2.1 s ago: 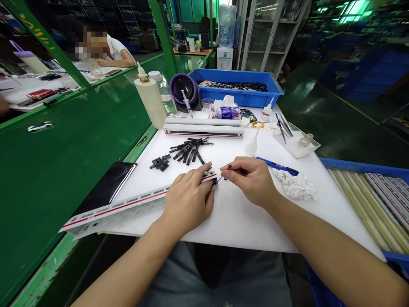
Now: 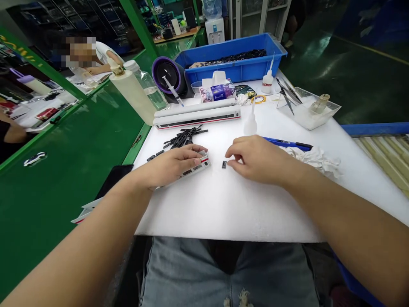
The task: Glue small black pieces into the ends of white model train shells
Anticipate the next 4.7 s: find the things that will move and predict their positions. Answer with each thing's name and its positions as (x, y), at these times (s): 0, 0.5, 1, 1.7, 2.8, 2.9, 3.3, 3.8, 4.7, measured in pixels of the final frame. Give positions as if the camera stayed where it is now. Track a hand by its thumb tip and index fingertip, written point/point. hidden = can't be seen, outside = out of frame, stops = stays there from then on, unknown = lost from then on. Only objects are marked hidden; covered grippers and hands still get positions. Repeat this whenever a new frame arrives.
white model train shell with red stripe: (147, 183) (147, 187) (183, 190) (181, 195) (199, 185) (199, 186) (204, 183) (207, 180) (207, 181)
small white glue bottle: (251, 125) (251, 125) (251, 125) (251, 125) (251, 125) (251, 125) (235, 101) (176, 151) (147, 178)
small black rectangular piece: (224, 165) (224, 165) (203, 160) stops
left hand: (204, 159)/(205, 169) (206, 163)/(210, 168) (248, 182)/(252, 174) (139, 216)/(142, 185) (142, 207)/(154, 200) (138, 209)/(153, 199) (150, 203)/(154, 199) (154, 200)/(154, 189) (158, 199)/(155, 199)
right hand: (233, 159)/(228, 159) (225, 168)/(220, 166) (266, 108)/(260, 110) (197, 175)/(199, 179) (258, 120)/(270, 102) (251, 125)/(264, 106) (215, 98)/(220, 88) (151, 147)/(166, 136) (109, 181)/(140, 197)

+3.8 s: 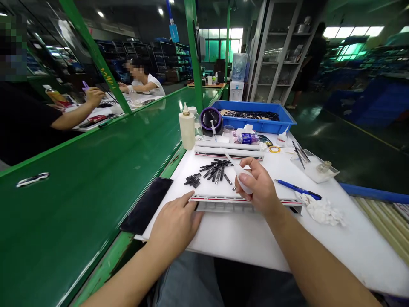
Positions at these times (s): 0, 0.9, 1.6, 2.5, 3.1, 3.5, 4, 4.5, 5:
small white glue bottle: (243, 178) (213, 192) (209, 194) (210, 192) (210, 193) (275, 161) (275, 167) (271, 168) (271, 168)
left hand: (200, 212)/(198, 203) (203, 212)/(197, 212) (204, 210)/(198, 210) (204, 210)/(198, 210) (204, 210)/(197, 210) stops
right hand: (240, 174)/(240, 168) (198, 189)/(209, 205) (197, 191)/(208, 208) (199, 190)/(212, 206) (199, 190)/(212, 207) (272, 156)/(262, 156) (272, 165)/(272, 158) (326, 151)/(331, 148) (355, 149)/(360, 155)

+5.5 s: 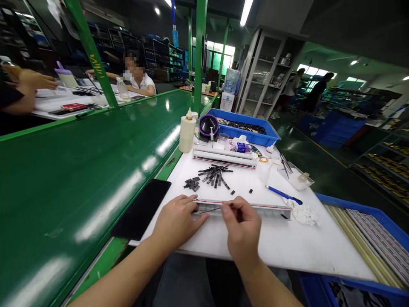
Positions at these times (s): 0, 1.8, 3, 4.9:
white model train shell with red stripe: (242, 209) (243, 209) (238, 210) (229, 221)
left hand: (205, 213)/(197, 214) (205, 213)/(197, 213) (198, 216)/(198, 207) (244, 240)/(229, 197)

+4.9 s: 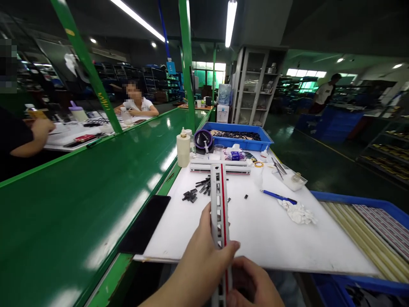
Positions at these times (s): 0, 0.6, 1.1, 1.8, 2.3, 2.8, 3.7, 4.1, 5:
white model train shell with red stripe: (220, 226) (212, 226) (208, 222) (202, 224) (201, 224) (199, 223) (199, 221) stops
small white glue bottle: (258, 181) (258, 181) (258, 181) (258, 181) (264, 178) (277, 172) (261, 190) stops
small black rectangular piece: (246, 196) (249, 195) (252, 197) (248, 204) (249, 205) (242, 202) stops
left hand: (231, 241)/(219, 204) (215, 242)/(232, 215) (234, 222)/(238, 206) (233, 218)/(239, 214) (238, 214)/(245, 210) (236, 210)/(241, 207) stops
right hand: (232, 291)/(226, 270) (248, 197)/(247, 196) (255, 196)/(254, 201) (256, 206)/(252, 211) (260, 178)/(266, 168) (280, 171)/(270, 163) (255, 186)/(259, 198) (254, 187)/(263, 199) (255, 185)/(266, 197)

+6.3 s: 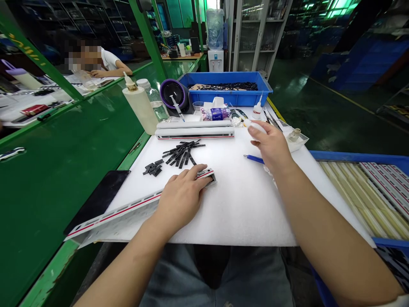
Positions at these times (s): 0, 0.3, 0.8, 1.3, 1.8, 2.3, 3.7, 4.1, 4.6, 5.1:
white model train shell with red stripe: (142, 206) (141, 206) (137, 208) (140, 206) (141, 204) (142, 203) (141, 204) (143, 200) (154, 188) (193, 192)
small white glue bottle: (256, 130) (244, 144) stops
thin metal applicator rod: hidden hidden hidden (294, 131) (220, 170) (219, 168) (308, 122) hidden hidden hidden
left hand: (201, 186)/(211, 182) (201, 188)/(211, 182) (199, 189)/(211, 183) (201, 188)/(211, 183) (202, 185)/(213, 181) (202, 186)/(213, 182) (203, 185)/(212, 182) (202, 182)/(212, 179) (204, 175)/(210, 171) (243, 200)/(249, 195)
right hand: (249, 128)/(250, 121) (245, 149)/(243, 138) (337, 108)/(335, 107) (306, 121)/(307, 122) (225, 164)/(223, 164) (223, 163)/(221, 162) (315, 114)/(312, 116) (316, 120)/(315, 115) (300, 125)/(293, 124) (261, 147)/(256, 144)

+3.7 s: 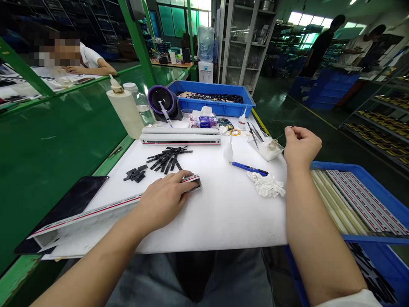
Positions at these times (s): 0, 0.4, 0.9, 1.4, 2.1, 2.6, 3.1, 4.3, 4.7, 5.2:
white model train shell with red stripe: (121, 211) (124, 208) (137, 195) (178, 198) (181, 200) (177, 199) (185, 199) (182, 191) stops
small white glue bottle: (228, 153) (228, 153) (228, 153) (228, 153) (228, 153) (228, 153) (228, 153) (192, 170) (121, 145) (108, 183)
small black rectangular piece: hidden hidden hidden (187, 175) (184, 176) (126, 171) hidden hidden hidden hidden
left hand: (189, 191)/(198, 188) (188, 188)/(198, 184) (190, 181)/(196, 177) (228, 204)/(233, 200) (185, 180)/(190, 177) (124, 174)/(128, 175) (114, 227)/(122, 217) (119, 210)/(122, 211) (131, 206)/(128, 202) (135, 204)/(130, 201)
right hand: (288, 128)/(286, 129) (288, 134)/(288, 129) (276, 137)/(270, 136) (244, 154)/(239, 152) (219, 213)/(205, 189) (218, 212)/(204, 183) (230, 157)/(228, 155) (191, 172)/(187, 163) (127, 136)/(138, 150) (101, 175)/(117, 185)

